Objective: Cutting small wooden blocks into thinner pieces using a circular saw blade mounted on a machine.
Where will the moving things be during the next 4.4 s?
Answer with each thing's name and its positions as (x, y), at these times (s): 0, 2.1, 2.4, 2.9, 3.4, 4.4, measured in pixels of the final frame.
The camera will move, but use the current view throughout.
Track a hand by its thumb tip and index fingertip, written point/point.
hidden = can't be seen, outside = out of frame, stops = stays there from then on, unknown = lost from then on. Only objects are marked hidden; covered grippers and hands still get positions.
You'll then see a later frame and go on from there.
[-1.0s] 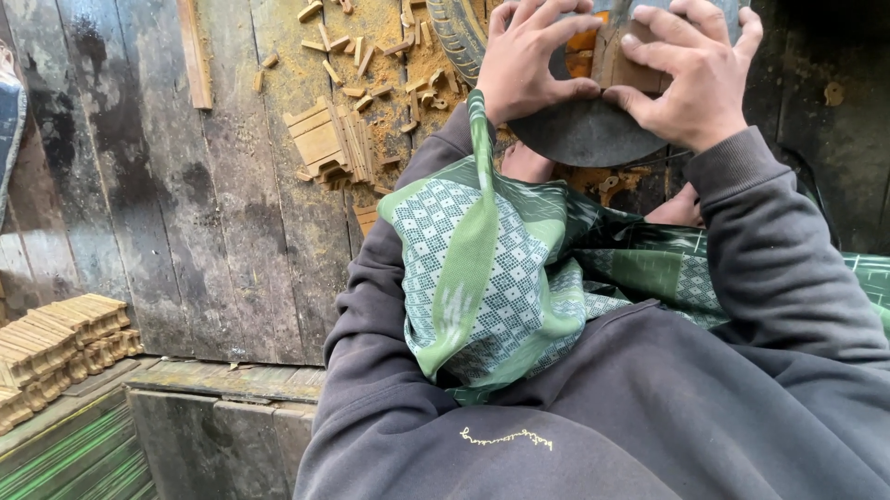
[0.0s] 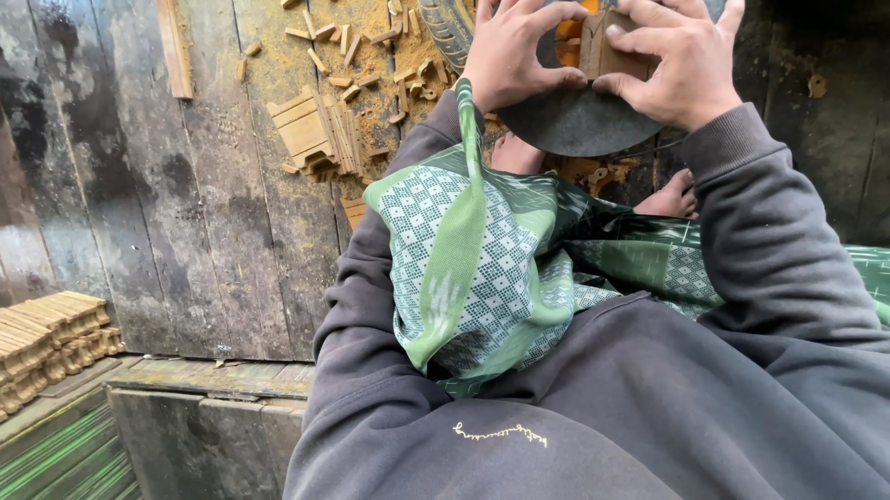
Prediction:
grooved brown wooden block: (616, 46) (608, 27) (603, 24) (590, 15) (581, 11) (415, 130)
right hand: (597, 82)/(612, 45) (602, 53)/(616, 18) (611, 36)/(616, 14) (613, 19)/(625, 19) (615, 11)/(622, 6) unknown

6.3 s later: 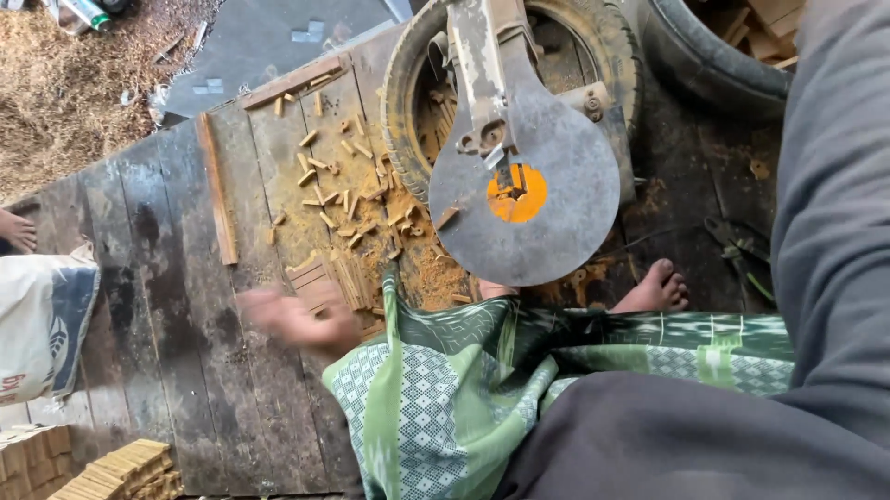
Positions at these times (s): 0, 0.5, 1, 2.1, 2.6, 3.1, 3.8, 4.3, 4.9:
grooved golden wooden block: hidden hidden (798, 115) (512, 239) (508, 233) (507, 229) stops

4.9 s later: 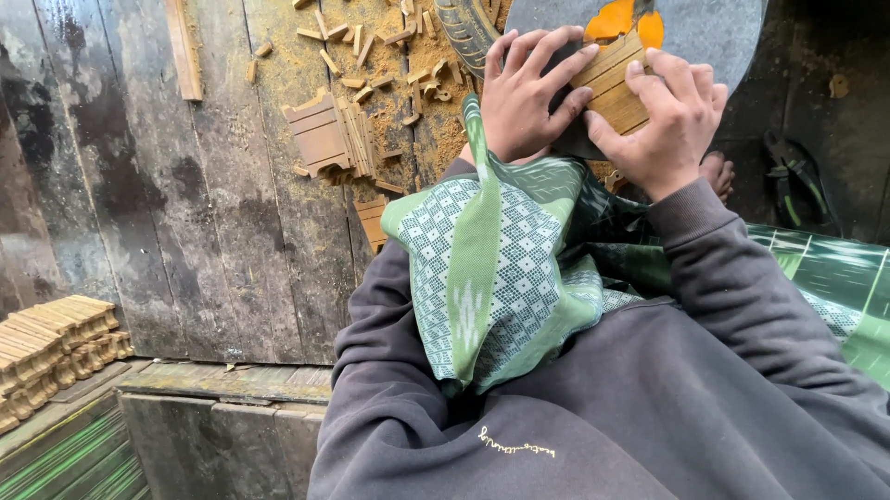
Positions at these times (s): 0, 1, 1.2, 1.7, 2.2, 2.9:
grooved golden wooden block: (619, 86) (619, 83) (618, 82) (628, 78) (655, 63) (656, 54)
left hand: (591, 88)/(593, 50) (591, 86)/(593, 46) (590, 85)/(591, 47) (584, 84)/(594, 56) (618, 105)/(622, 16) (631, 96)/(618, 13)
right hand: (592, 111)/(628, 79) (594, 108)/(629, 75) (593, 106)/(628, 74) (607, 113)/(636, 73) (647, 100)/(649, 50) (633, 97)/(656, 35)

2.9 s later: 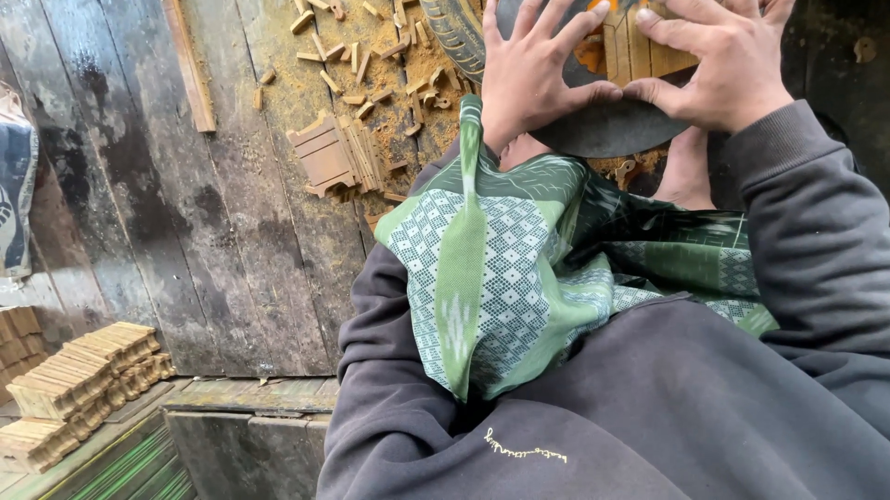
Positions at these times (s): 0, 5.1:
grooved golden wooden block: (647, 44) (598, 15)
left hand: (624, 91)/(603, 9) (598, 40)/outside

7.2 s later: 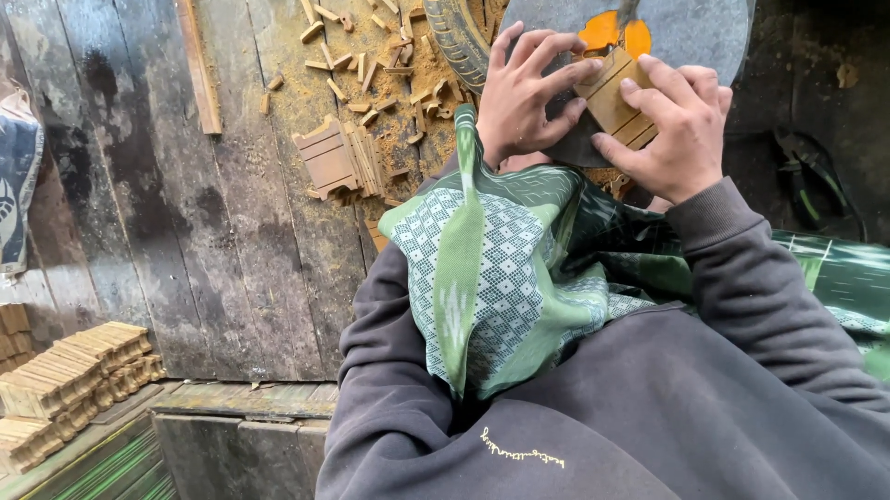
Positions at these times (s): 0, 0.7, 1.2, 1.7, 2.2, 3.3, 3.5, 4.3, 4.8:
grooved golden wooden block: (622, 99) (620, 93) (617, 88) (617, 84) (623, 81) (642, 49) (643, 48) (642, 39) (641, 35)
left hand: (582, 100)/(597, 65) (581, 93)/(594, 58) (580, 91)/(591, 57) (581, 90)/(591, 56) (584, 88)/(593, 57) (613, 89)/(600, 34) (612, 85)/(601, 32) (617, 77)/(601, 24) (615, 72)/(601, 20)
right hand: (596, 140)/(624, 95) (595, 130)/(621, 89) (594, 127)/(620, 85) (596, 123)/(622, 80) (608, 118)/(625, 80) (618, 86)/(634, 49) (621, 83)/(635, 45) (624, 71)/(635, 39) (627, 67)/(636, 34)

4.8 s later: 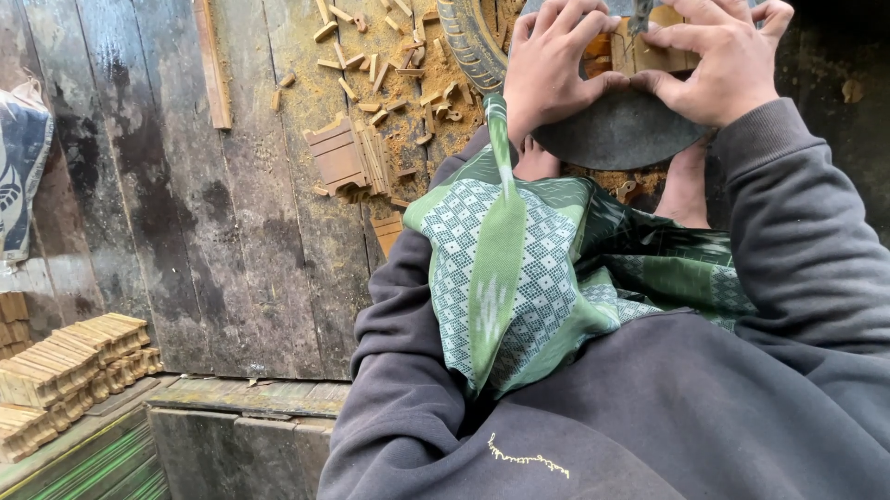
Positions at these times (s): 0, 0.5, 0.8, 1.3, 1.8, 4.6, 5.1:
grooved golden wooden block: (652, 43) (650, 41) (650, 39) (636, 33) (621, 27) (320, 136) (329, 135)
left hand: (626, 78)/(614, 27) (621, 73)/(611, 23) (623, 73)/(612, 23) (611, 61)/(588, 39) (604, 63)/(593, 29) (343, 147)/(304, 118) (360, 139)/(288, 111)
right hand: (637, 74)/(647, 42) (635, 72)/(649, 41) (638, 70)/(653, 39) (645, 45)/(655, 23) (643, 29)/(655, 11) unknown

